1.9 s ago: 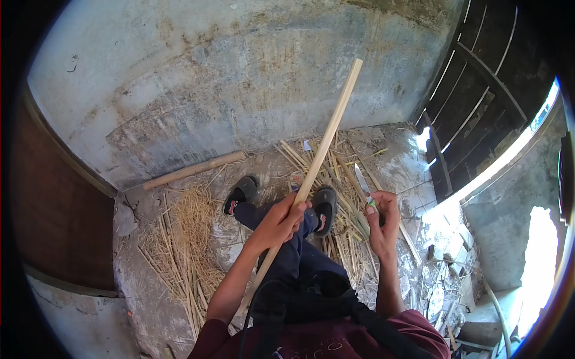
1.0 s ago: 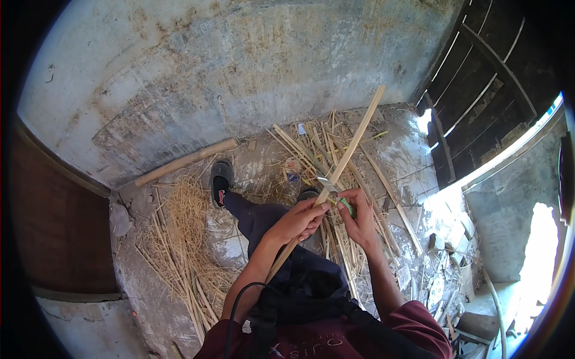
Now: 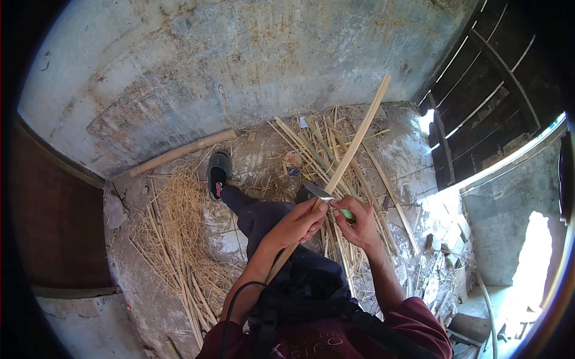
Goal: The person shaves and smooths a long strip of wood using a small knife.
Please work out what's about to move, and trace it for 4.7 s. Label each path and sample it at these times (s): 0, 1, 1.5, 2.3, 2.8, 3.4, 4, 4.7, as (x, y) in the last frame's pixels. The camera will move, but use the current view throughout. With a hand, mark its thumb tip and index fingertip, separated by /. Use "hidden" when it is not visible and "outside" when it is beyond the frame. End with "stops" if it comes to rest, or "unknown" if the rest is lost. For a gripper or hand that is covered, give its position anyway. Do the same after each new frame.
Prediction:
small green-handled knife: (329, 199) (326, 199) (322, 200) (329, 200) (332, 196) (383, 166) (341, 198) (343, 198)
left hand: (324, 205)/(326, 215) (326, 209)/(330, 215) (322, 210)/(329, 213) (333, 225)/(332, 211) (331, 219)/(328, 217) (324, 218)/(326, 219) (321, 221)/(325, 222) (323, 216)/(321, 225)
right hand: (337, 211)/(338, 206) (336, 210)/(335, 205) (336, 212)/(331, 207) (344, 212)/(338, 208) (351, 208)/(346, 203) (385, 182)/(386, 178) (346, 210)/(351, 201) (351, 208)/(353, 202)

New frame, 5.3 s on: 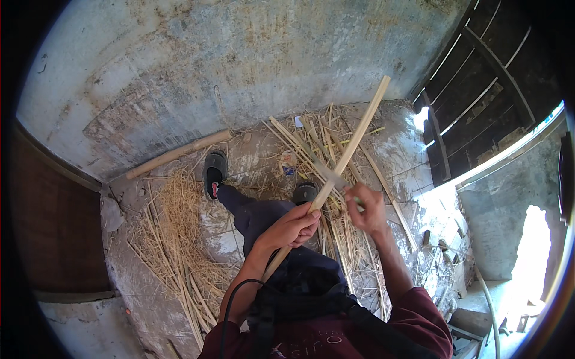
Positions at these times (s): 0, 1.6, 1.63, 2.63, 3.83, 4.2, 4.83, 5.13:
long bamboo strip: (327, 188) (335, 193) (335, 192) (333, 191) (336, 189) (341, 194) (333, 192) (327, 195)
small green-handled knife: (340, 182) (388, 164) (387, 167) (360, 185) (360, 189) (351, 192) (336, 193) (338, 185)
left hand: (317, 212)/(317, 221) (322, 219)/(317, 227) (322, 218)/(317, 227) (317, 208)/(323, 222) (332, 204)/(333, 205) (337, 201)/(338, 212) (328, 201)/(325, 207) (325, 202)/(318, 204)
right hand: (351, 194)/(350, 192) (390, 171)/(392, 170) (388, 173)/(391, 172) (359, 197)/(353, 201) (358, 196)/(350, 188) (355, 198)/(352, 199) (341, 200)/(338, 193) (346, 194)/(343, 184)

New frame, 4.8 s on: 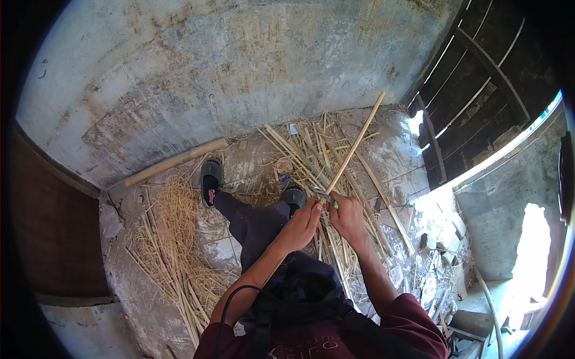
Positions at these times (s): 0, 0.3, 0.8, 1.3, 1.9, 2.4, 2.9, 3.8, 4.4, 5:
small green-handled knife: (328, 198) (330, 190) (326, 195) (340, 173) (340, 169) (355, 142) (356, 137) (366, 169) (371, 191) (328, 195)
left hand: (320, 206)/(317, 212) (317, 207)/(310, 209) (318, 208)/(308, 210) (317, 208)/(307, 210) (314, 211)/(306, 212) (313, 212)/(305, 212) (315, 213)/(306, 208) (318, 211)/(309, 211) (317, 208)/(315, 213) (314, 204)/(320, 218)
right hand: (333, 205)/(330, 198) (338, 199)/(335, 189) (334, 201)/(331, 194) (347, 182)/(345, 179) (349, 176)/(347, 170) (360, 154)/(359, 151) (364, 144)/(363, 142) (380, 165)/(383, 166) (369, 185)/(370, 181) (334, 206)/(337, 199)

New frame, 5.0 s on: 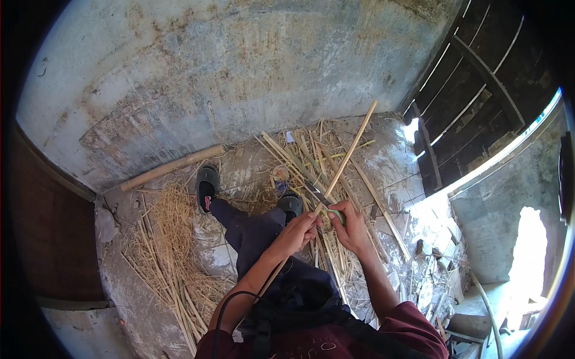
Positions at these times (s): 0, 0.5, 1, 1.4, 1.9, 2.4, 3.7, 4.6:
small green-handled knife: (326, 203) (323, 210) (323, 214) (333, 202) (321, 212) (323, 212) (324, 208) (337, 193)
right hand: (332, 214)/(334, 207) (330, 219)/(331, 212) (328, 222)/(329, 217) (334, 214)/(336, 211) (329, 223)/(331, 219) (328, 219)/(329, 218) (331, 215)/(333, 214) (341, 201)/(343, 200)

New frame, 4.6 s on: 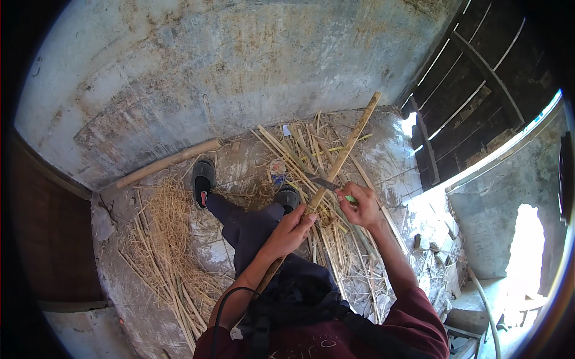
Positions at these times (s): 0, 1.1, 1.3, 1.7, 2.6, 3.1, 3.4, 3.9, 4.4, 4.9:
small green-handled knife: (336, 188) (346, 157) (340, 162) (364, 124) (369, 119) (386, 97) (381, 116) (371, 151) (358, 191) (329, 194)
left hand: (314, 215)/(315, 215) (309, 210)/(309, 215) (311, 211)/(310, 215) (312, 213)/(307, 218) (313, 214)/(308, 220) (313, 213)/(310, 220) (314, 213)/(310, 218) (312, 214)/(305, 226) stops
right hand: (341, 197)/(343, 195) (353, 168)/(354, 166) (352, 171)/(352, 168) (371, 134)/(372, 132) (376, 128)/(379, 126) (389, 105)/(392, 106) (368, 173)/(369, 176) (362, 211)/(362, 209) (357, 193)/(359, 189) (334, 205)/(337, 199)

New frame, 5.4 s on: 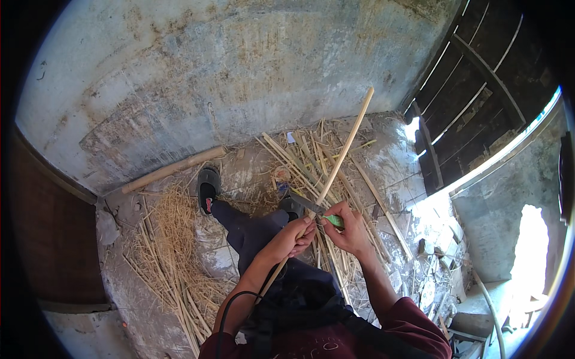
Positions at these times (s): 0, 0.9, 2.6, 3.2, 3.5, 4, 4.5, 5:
small green-handled knife: (320, 211) (321, 212) (334, 189) (345, 173) (335, 189) (355, 149) (345, 166) (354, 130)
left hand: (308, 217)/(306, 233) (313, 220)/(318, 227) (315, 222)/(309, 226) (315, 222)/(310, 227) (314, 221)/(311, 229) (314, 221)/(311, 228) (315, 225)/(310, 223) (314, 223)/(309, 222)
right hand: (324, 221)/(329, 213) (326, 220)/(331, 218) (344, 196)/(342, 188) (355, 180)/(350, 177) (345, 196)/(338, 187) (360, 159)/(356, 152) (351, 175)/(347, 172) (359, 140)/(358, 139)

